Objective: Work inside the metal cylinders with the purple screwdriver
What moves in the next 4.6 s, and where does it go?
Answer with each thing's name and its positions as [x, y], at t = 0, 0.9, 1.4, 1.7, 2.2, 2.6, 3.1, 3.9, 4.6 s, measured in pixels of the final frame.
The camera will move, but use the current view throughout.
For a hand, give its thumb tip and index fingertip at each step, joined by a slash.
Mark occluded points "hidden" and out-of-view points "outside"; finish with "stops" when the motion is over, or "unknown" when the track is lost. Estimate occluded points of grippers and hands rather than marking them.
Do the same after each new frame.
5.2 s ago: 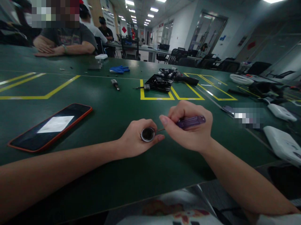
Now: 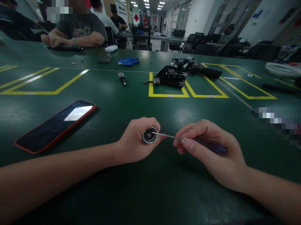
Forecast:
purple screwdriver: [193, 142] [198, 148] [212, 130] [213, 129] [234, 142] [205, 154] [199, 148] [226, 138] [238, 140]
metal cylinder: [150, 136] [149, 134] [146, 131] [147, 131] [150, 129] [152, 130] [152, 130] [151, 100] [159, 82]
left hand: [163, 137]/[156, 139] [164, 136]/[156, 136] [163, 134]/[155, 133] [163, 135]/[154, 134] [166, 131]/[157, 129] [168, 132]/[158, 132] [167, 132]/[158, 130] [158, 105]/[153, 99] [161, 82]/[159, 77]
right hand: [184, 144]/[187, 144] [194, 153]/[190, 155] [207, 135]/[207, 135] [207, 131]/[207, 132] [223, 143]/[228, 146] [197, 159]/[194, 163] [189, 152]/[185, 154] [212, 142]/[215, 144] [225, 146]/[226, 150]

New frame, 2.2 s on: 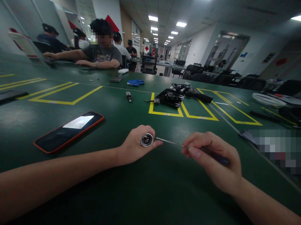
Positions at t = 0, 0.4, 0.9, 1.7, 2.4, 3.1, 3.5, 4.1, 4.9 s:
purple screwdriver: [197, 151] [180, 158] [177, 155] [191, 148] [197, 149] [199, 151] [195, 148] [200, 140] [209, 133]
metal cylinder: [147, 140] [148, 141] [148, 141] [150, 118] [158, 103] stops
metal cylinder: [128, 96] [128, 96] [128, 96] [128, 96] [128, 96] hidden hidden [157, 99] [163, 130]
left hand: [159, 143]/[152, 141] [160, 144]/[152, 143] [159, 144]/[153, 142] [155, 122]/[152, 117] [160, 103]/[159, 99] [135, 83]/[132, 79] [135, 84]/[135, 81] [161, 103]/[154, 91] [170, 139]/[169, 121]
right hand: [192, 152]/[192, 152] [175, 162]/[171, 164] [170, 157]/[167, 158] [185, 151]/[183, 151] [190, 153]/[189, 154] [193, 154]/[191, 156] [190, 151]/[187, 152] [193, 141]/[193, 143] [205, 131]/[206, 134]

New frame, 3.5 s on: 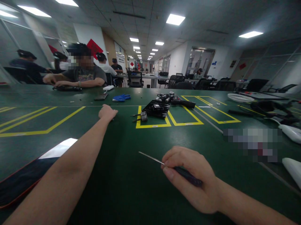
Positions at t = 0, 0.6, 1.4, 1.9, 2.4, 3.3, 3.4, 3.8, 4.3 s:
purple screwdriver: [174, 168] [179, 157] [187, 148] [178, 156] [175, 161] [168, 179] [169, 178] [170, 172] [168, 179]
metal cylinder: hidden [142, 114] [149, 148] [147, 158] [145, 163] [143, 166] stops
left hand: [119, 102]/[118, 99] [145, 118]/[137, 108] [155, 158]/[150, 139] [154, 166]/[154, 157] [155, 171]/[149, 161] [154, 167]/[147, 168] stops
right hand: [170, 173]/[166, 175] [174, 159]/[174, 162] [183, 146]/[184, 149] [174, 153]/[175, 155] [171, 161]/[172, 162] [161, 180]/[159, 184] [161, 178]/[159, 183] [161, 171]/[162, 175] [161, 180]/[159, 184]

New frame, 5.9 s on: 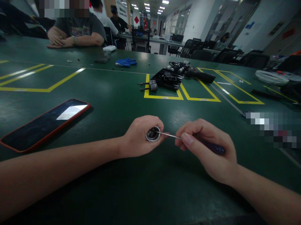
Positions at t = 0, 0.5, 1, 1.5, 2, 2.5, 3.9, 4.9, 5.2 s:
purple screwdriver: [194, 142] [192, 144] [193, 139] [192, 144] [195, 147] [195, 145] [194, 140] [193, 148] [199, 149]
right hand: [183, 138]/[184, 144] [181, 141]/[180, 147] [184, 136]/[183, 141] [181, 142]/[182, 147] [185, 143]/[184, 149] [185, 142]/[184, 148] [185, 136]/[184, 141] [183, 146]/[182, 152] [189, 143]/[190, 151]

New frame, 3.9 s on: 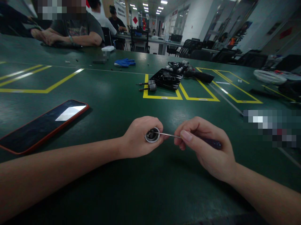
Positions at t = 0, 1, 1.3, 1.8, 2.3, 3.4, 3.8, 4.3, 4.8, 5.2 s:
purple screwdriver: [192, 139] [191, 147] [198, 148] [199, 145] [198, 154] [198, 148] [197, 143] [198, 146] [198, 152] [198, 145]
right hand: [183, 135]/[182, 141] [181, 145]/[181, 151] [188, 143]/[189, 151] [189, 139]/[189, 147] [185, 148]/[183, 157] [185, 140]/[186, 152] [185, 135]/[185, 147] [186, 138]/[186, 150] [185, 145]/[185, 156] [184, 136]/[186, 148]

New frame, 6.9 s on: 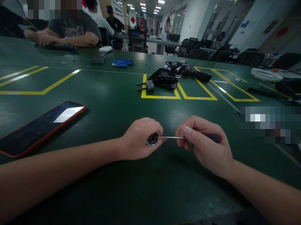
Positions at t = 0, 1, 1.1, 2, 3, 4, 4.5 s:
purple screwdriver: [192, 138] [193, 138] [193, 141] [193, 138] [194, 146] [192, 138] [196, 140]
right hand: [182, 129]/[182, 141] [183, 130]/[183, 143] [183, 133]/[184, 146] [182, 129]/[184, 141] [184, 140]/[185, 151] [182, 129]/[183, 141] [184, 131]/[185, 144]

